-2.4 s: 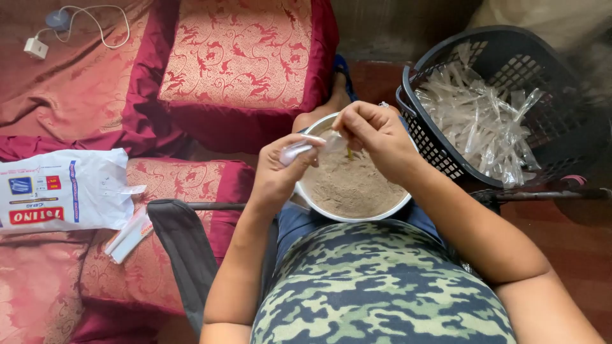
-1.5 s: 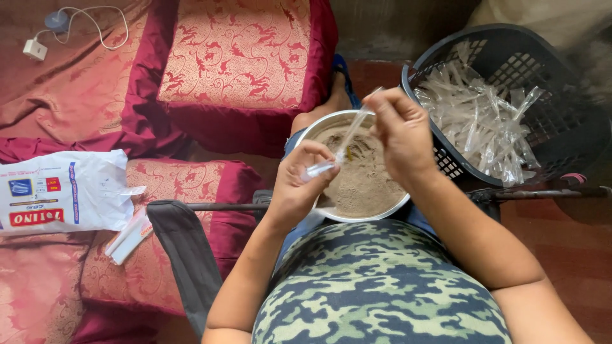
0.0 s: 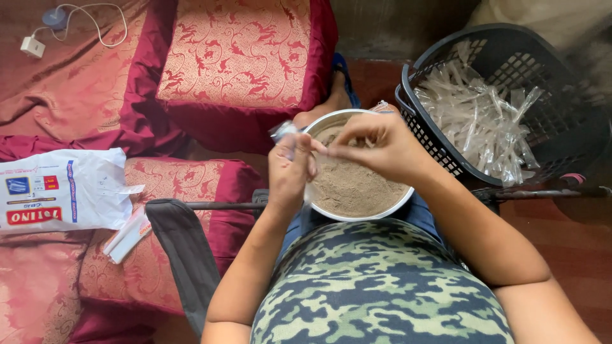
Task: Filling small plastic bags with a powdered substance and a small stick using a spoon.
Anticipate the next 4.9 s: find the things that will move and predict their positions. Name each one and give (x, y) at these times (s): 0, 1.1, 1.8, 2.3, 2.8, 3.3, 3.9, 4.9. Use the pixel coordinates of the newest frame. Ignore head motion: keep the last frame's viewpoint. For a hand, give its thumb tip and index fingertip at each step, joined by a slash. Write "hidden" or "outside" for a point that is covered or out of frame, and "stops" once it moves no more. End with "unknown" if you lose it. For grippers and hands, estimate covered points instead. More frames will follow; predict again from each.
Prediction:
small yellow spoon: hidden (348, 151) (354, 107) (346, 106) (345, 151) stops
small clear plastic bag: (314, 158) (295, 153) (295, 156) (301, 142) (315, 130) (328, 118) (303, 143) (332, 146)
thin bunch of clear plastic bags: (286, 137) (287, 155) (286, 154) (287, 150) (298, 148) (307, 154) (285, 134) (310, 160)
left hand: (306, 135)/(321, 150) (314, 149)/(309, 145) (314, 149)/(308, 145) (312, 145)/(305, 140) (327, 142)/(312, 129) (332, 148)/(335, 143) (302, 125)/(305, 117) (337, 156)/(329, 149)
right hand: (327, 152)/(327, 153) (347, 143)/(341, 137) (367, 89)/(367, 80) (361, 92)/(361, 90) (319, 116)/(320, 117) (327, 100)/(331, 98) (314, 156)/(315, 157) (336, 118)/(337, 118)

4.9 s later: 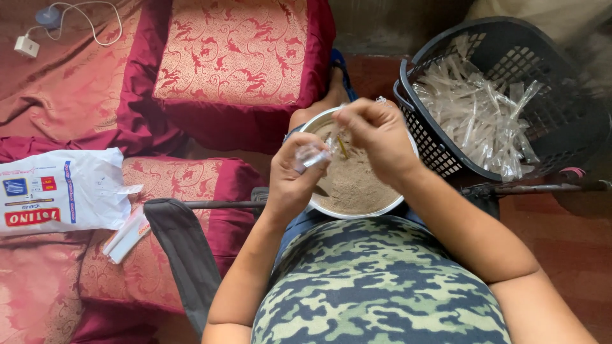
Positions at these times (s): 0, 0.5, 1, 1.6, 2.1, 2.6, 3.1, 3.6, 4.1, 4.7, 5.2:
small yellow spoon: (342, 148) (342, 148) (342, 148) (342, 148) (342, 148) (345, 149) (340, 126) (325, 116) (346, 152) stops
small clear plastic bag: (330, 143) (467, 64) hidden hidden hidden hidden hidden hidden hidden hidden hidden
small clear plastic bag: hidden hidden (319, 150) (329, 143) (330, 138) (287, 148) (287, 148) (300, 138) (308, 128) (324, 115) (298, 144)
thin bunch of clear plastic bags: (308, 158) (293, 139) (312, 156) (302, 155) (305, 144) (279, 140) (278, 140) (290, 140) (288, 139) (295, 136) (275, 121)
left hand: (335, 153)/(327, 147) (301, 138)/(316, 157) (351, 157)/(343, 151) (334, 150)/(333, 146) (326, 143)/(328, 150) (303, 143)/(297, 140) (303, 144)/(297, 139) (317, 142)/(308, 137) (320, 134)/(311, 129) (328, 149)/(331, 142) (295, 122)/(299, 112)
right hand: (333, 115)/(335, 115) (483, 19)/(495, 34) (327, 145)/(333, 147) (343, 135)/(345, 138) (344, 122)/(346, 139) (341, 138)/(335, 133) (346, 109)/(344, 103) (339, 104)/(337, 99) (315, 127)/(318, 109) (326, 92)/(328, 90) (304, 163)/(309, 169)

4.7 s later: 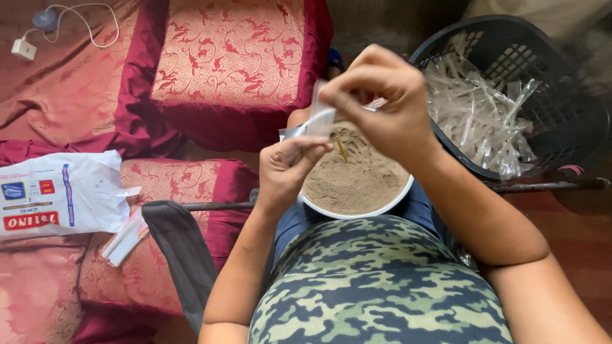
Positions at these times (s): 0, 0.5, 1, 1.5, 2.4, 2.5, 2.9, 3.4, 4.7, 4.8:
small clear plastic bag: (320, 115) (296, 144) (315, 142) (336, 125) hidden hidden hidden hidden hidden hidden
small clear plastic bag: hidden hidden hidden hidden (327, 144) (328, 147) (325, 147) (290, 156) (271, 124) (280, 119)
thin bunch of clear plastic bags: (292, 137) (272, 121) (284, 136) hidden hidden hidden hidden hidden hidden hidden
left hand: (325, 149)/(328, 142) (291, 123)/(296, 112) (319, 147)/(309, 139) (327, 154)/(321, 146) (339, 150)/(336, 120) (329, 149)/(332, 146) (313, 145)/(324, 165) (301, 149)/(298, 145) (278, 130)/(276, 127) (289, 129)/(287, 125)
right hand: (321, 92)/(324, 90) (301, 163)/(307, 169) (320, 137)/(315, 138) (345, 105)/(342, 107) (330, 139)/(332, 144) (332, 137)/(333, 141) (336, 131)/(341, 142) (337, 130)/(333, 125) (332, 145)/(334, 144) (316, 134)/(314, 122)

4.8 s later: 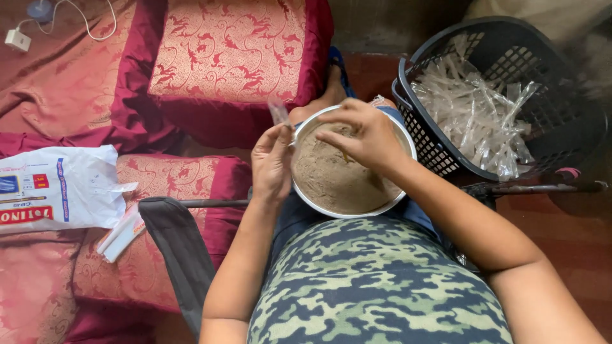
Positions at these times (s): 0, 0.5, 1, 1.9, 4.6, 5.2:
small yellow spoon: (345, 158) (332, 167) stops
small clear plastic bag: (280, 117) (316, 129) (338, 101) (316, 144) hidden hidden
printed clear plastic wrapper: (120, 235) (120, 235) (120, 235) (120, 235) (135, 96) (317, 180)
left hand: (289, 127)/(287, 123) (320, 140)/(294, 103) (316, 139)/(327, 141) (316, 152)/(312, 145) (154, 113)/(153, 115) (294, 116)/(302, 150)
right hand: (317, 133)/(316, 120) (300, 112)/(308, 113) (363, 48)/(358, 57) (313, 137)/(308, 134) (544, 119)/(547, 130) (328, 195)/(325, 188)

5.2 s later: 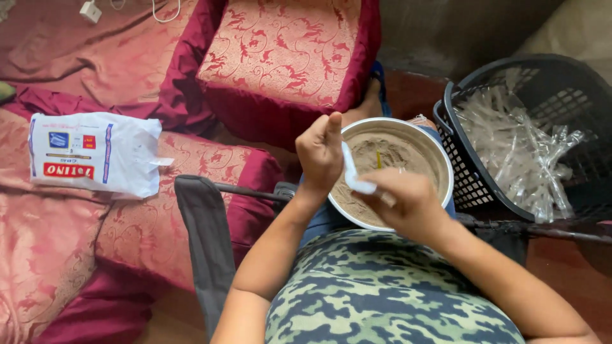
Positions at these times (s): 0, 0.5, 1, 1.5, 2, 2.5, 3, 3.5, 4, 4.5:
printed clear plastic wrapper: (352, 172) (362, 146) (368, 134) (399, 103) (481, 59) (511, 102) (565, 181) stops
whitish stack of narrow plastic bags: (352, 172) (358, 151) (357, 141) (379, 136) (346, 117) (374, 139) (380, 110) (339, 156) (356, 151) (367, 168)
left hand: (333, 113)/(333, 146) (328, 136)/(329, 175) (304, 130)/(321, 159) (347, 146)/(382, 137) (338, 141)/(338, 136) (366, 161)/(373, 145) (335, 144)/(349, 134) (361, 155)/(345, 118) (370, 159)/(350, 113) (331, 149)/(344, 129)
right hand: (355, 190)/(354, 183) (375, 145)/(376, 140) (404, 110)/(406, 108) (424, 56)/(433, 63) outside/(575, 20) (527, 89)/(567, 54) (382, 113)/(395, 88) (361, 186)/(373, 167) (363, 184)/(379, 164) (381, 162)/(377, 154)

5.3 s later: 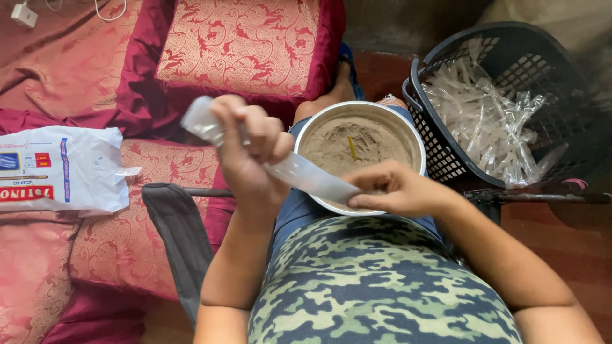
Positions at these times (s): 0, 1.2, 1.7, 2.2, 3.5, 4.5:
whitish stack of narrow plastic bags: (273, 161) (318, 159) (324, 161) (310, 155) (282, 128) (284, 134)
left hand: (212, 108)/(240, 110) (331, 119)/(342, 132) (333, 119)/(344, 135) (294, 107)/(315, 124) (296, 91)/(306, 105) (246, 88)/(251, 93)
right hand: (347, 201)/(330, 186) (344, 159)/(332, 157) (353, 120)/(359, 117) (356, 147)/(361, 147) (381, 223)/(366, 209) (332, 159)/(334, 183)

